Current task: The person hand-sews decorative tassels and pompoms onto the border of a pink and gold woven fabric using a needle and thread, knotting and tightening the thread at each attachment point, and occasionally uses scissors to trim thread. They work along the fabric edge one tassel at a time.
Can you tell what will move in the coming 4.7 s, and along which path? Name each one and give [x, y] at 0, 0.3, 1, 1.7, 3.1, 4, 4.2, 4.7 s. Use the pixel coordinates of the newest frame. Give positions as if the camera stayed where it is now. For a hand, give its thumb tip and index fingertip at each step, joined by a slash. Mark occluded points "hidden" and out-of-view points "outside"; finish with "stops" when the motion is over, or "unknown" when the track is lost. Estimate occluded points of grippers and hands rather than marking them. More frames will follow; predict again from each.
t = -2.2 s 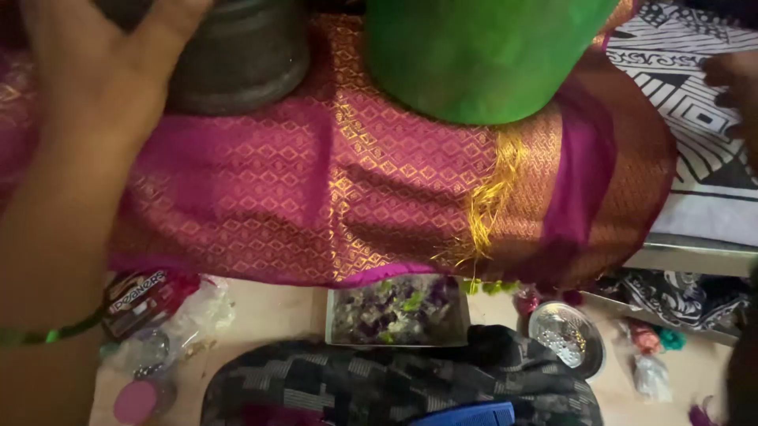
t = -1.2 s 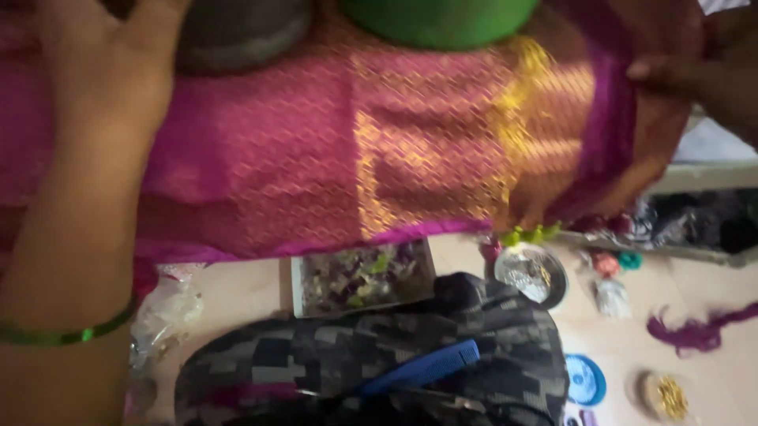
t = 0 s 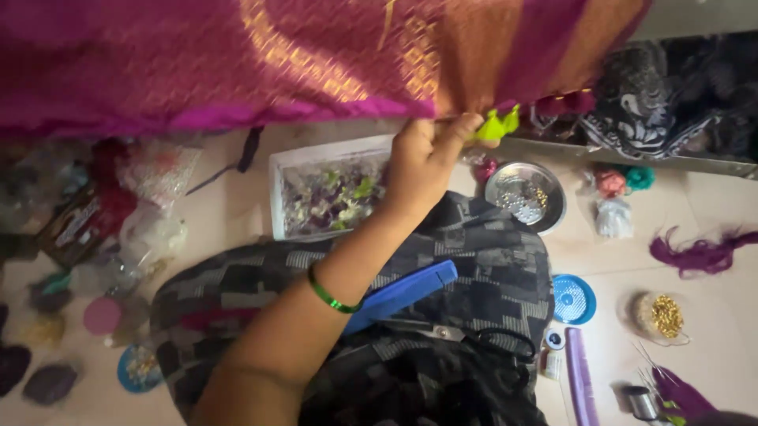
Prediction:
pink and gold woven fabric: [320, 59] [388, 52] stops
blue plastic comb: [400, 295] [400, 295] [400, 295] [400, 295] [591, 260] [618, 258] [509, 307] [405, 298]
magenta tassel thread bundle: [219, 318] [219, 318] [190, 297] [211, 296] [635, 199] [516, 268] [511, 260] [489, 226]
lime green thread bundle: hidden [617, 343] [195, 325] [202, 342] stops
left hand: [470, 121]/[477, 126] [498, 249]/[511, 227] [151, 344]/[144, 328] [279, 292]/[284, 284] [606, 198]/[609, 188] [476, 271]/[481, 273] [483, 268]/[482, 265] [468, 253]/[461, 253]

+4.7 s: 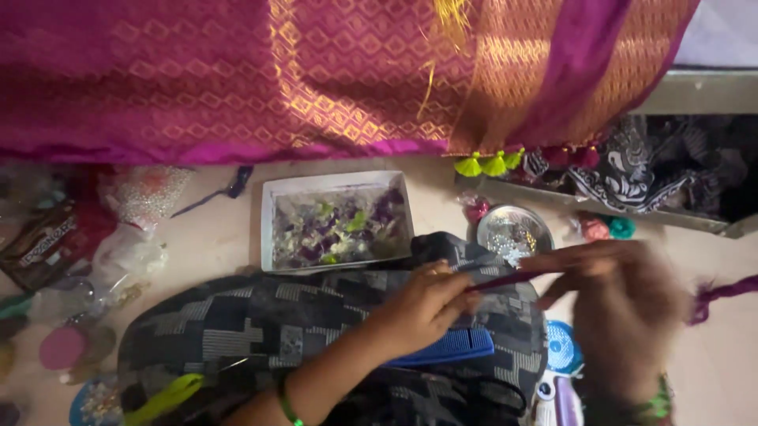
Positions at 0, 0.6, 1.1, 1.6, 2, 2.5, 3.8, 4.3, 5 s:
pink and gold woven fabric: [332, 77] [336, 77] [335, 71] [239, 27] [173, 30] [173, 46] [276, 59] [289, 61] [303, 126]
magenta tassel thread bundle: [503, 280] [463, 219] [463, 221] [438, 250] [441, 243] [480, 230] [452, 239] [452, 217] [458, 230]
left hand: [472, 304]/[465, 303] [458, 204]/[463, 210] [459, 206]/[462, 213] [455, 189]/[446, 219] [460, 190]/[466, 205] [469, 193]/[485, 196] [447, 216]/[459, 223] [444, 208]/[453, 219] [468, 197]/[468, 200]
right hand: [595, 265]/[579, 260] [473, 217]/[469, 214] [477, 215]/[470, 210] [488, 218]/[493, 213] [508, 200]/[517, 192] [525, 181]/[528, 180] [464, 307]/[453, 289] [472, 212]/[474, 203] [474, 226]/[479, 209]

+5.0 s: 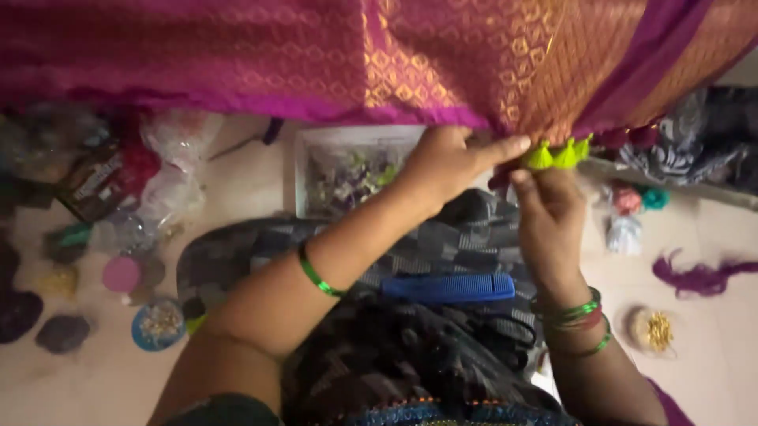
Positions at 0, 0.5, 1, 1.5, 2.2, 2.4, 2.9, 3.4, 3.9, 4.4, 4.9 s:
pink and gold woven fabric: [367, 59] [384, 43] [373, 20] [368, 22] outside [361, 2] [344, 3] [354, 0] outside outside outside
blue plastic comb: [448, 288] [464, 278] [598, 228] [573, 195] [427, 249] stops
magenta tassel thread bundle: [502, 178] [498, 145] [490, 167] [486, 161] [490, 151] [505, 161] [508, 171] [495, 177] [492, 181] [489, 152] [487, 162]
single gold thread strand: hidden hidden hidden hidden hidden hidden hidden [559, 64] [534, 112] [509, 120] [485, 108]
left hand: [521, 144]/[517, 147] [522, 124]/[518, 143] [516, 131]/[519, 150] [507, 137]/[510, 156] [491, 164]/[494, 161] [506, 153]/[504, 155] [506, 150]/[509, 162] [511, 144]/[505, 160] [510, 142]/[513, 150] [488, 132]/[496, 137] [495, 152]/[497, 164]
right hand: [518, 175]/[525, 158] [457, 299]/[440, 274] [589, 204]/[574, 193] [563, 200]/[557, 175] [515, 122]/[498, 108] [523, 151]/[513, 148] [543, 168]/[539, 168] [540, 108]/[528, 95] [519, 193]/[519, 185] [735, 302]/[714, 255] [492, 200]/[490, 149]

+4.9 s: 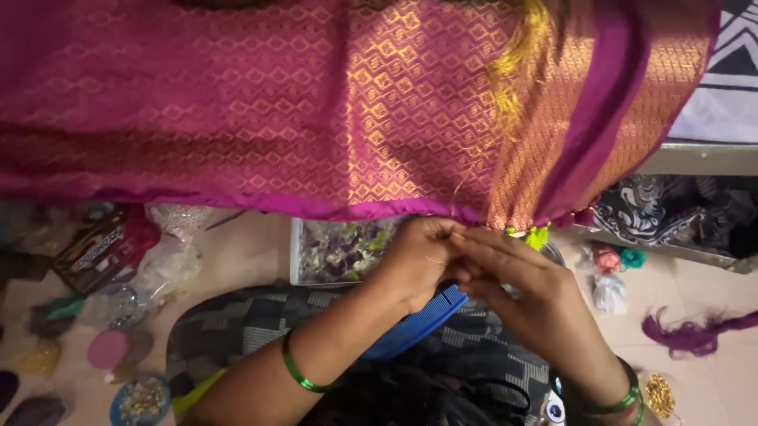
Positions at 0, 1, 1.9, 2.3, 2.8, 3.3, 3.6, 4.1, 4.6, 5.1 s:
pink and gold woven fabric: [355, 106] [362, 121] [340, 109] [307, 106] [302, 102] [316, 102] [312, 99] [306, 105] [314, 97] [321, 107]
magenta tassel thread bundle: [464, 246] [462, 265] [468, 244] [446, 239] [446, 214] [449, 225] [449, 228] [448, 233] [452, 236] [457, 239]
single gold thread strand: [457, 204] [454, 197] [477, 195] [468, 197] [457, 199] [446, 201] [441, 201] stops
left hand: [470, 237]/[474, 248] [477, 231]/[483, 241] [469, 227]/[463, 226] [443, 222]/[449, 222] [448, 222]/[449, 218] [448, 224]/[447, 223] [448, 234]/[447, 224] [447, 231]/[450, 227] [447, 240]/[449, 228] [454, 240]/[457, 233]
right hand: [470, 289]/[463, 244] [472, 293]/[481, 259] [512, 235]/[487, 222] [437, 215]/[415, 205] [437, 197]/[428, 174] [475, 241]/[459, 230] [458, 204]/[448, 201] [489, 242]/[479, 229] [464, 211]/[455, 207] [495, 246]/[489, 233]

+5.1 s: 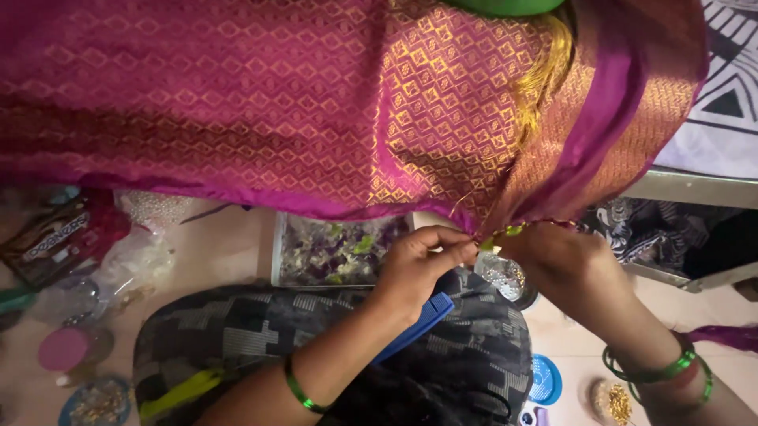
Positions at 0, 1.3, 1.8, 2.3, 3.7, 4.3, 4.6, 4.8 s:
pink and gold woven fabric: [355, 106] [394, 112] [381, 112] stops
magenta tassel thread bundle: [471, 248] [476, 254] [459, 252] [473, 244] [467, 244] [460, 273] [469, 248] [472, 251]
single gold thread strand: [457, 211] [442, 217] [442, 213] [440, 213] [435, 213] [449, 211] stops
left hand: [469, 249]/[471, 243] [468, 241]/[461, 240] [453, 227]/[443, 232] [468, 242]/[467, 252] [476, 256]/[471, 250] [466, 249]/[463, 247] [466, 259]/[466, 254] [470, 258]/[468, 255]
right hand: [512, 257]/[509, 244] [495, 246]/[488, 245] [487, 249]/[483, 249] [485, 246]/[478, 245] [486, 246]/[489, 240] [484, 249]/[486, 235] [488, 251]/[485, 234] [486, 261]/[490, 244]

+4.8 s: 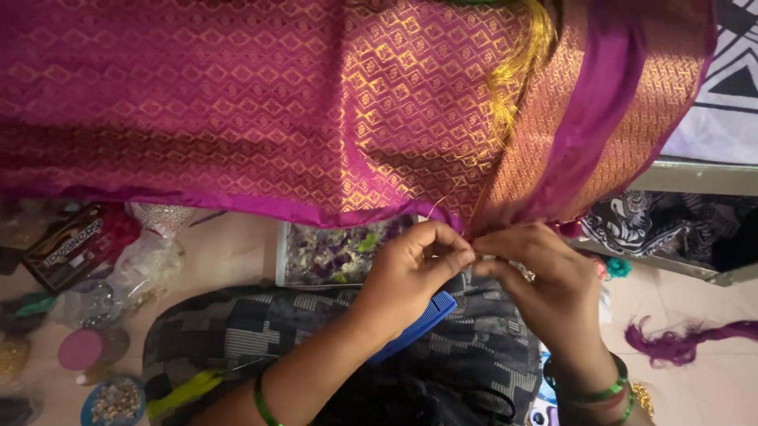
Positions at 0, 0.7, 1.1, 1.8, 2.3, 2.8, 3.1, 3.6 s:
magenta tassel thread bundle: [469, 248] [472, 249] [471, 252] [467, 251] [491, 248] [467, 259] [467, 261] [485, 270]
single gold thread strand: [436, 209] [429, 213] [431, 211] [432, 204] [429, 211] [435, 211] [476, 241] [437, 210]
left hand: [466, 256]/[465, 253] [473, 280]/[486, 263] [449, 258]/[465, 233] [455, 234]/[444, 236] [480, 255]/[486, 245] [462, 251]/[458, 249] [476, 259]/[472, 252] [457, 244]/[465, 241]
right hand: [482, 260]/[485, 242] [481, 262]/[482, 254] [490, 268]/[494, 258] [509, 264]/[484, 252] [499, 271]/[500, 261] [482, 247]/[486, 238] [491, 253]/[493, 238] [521, 260]/[529, 251]

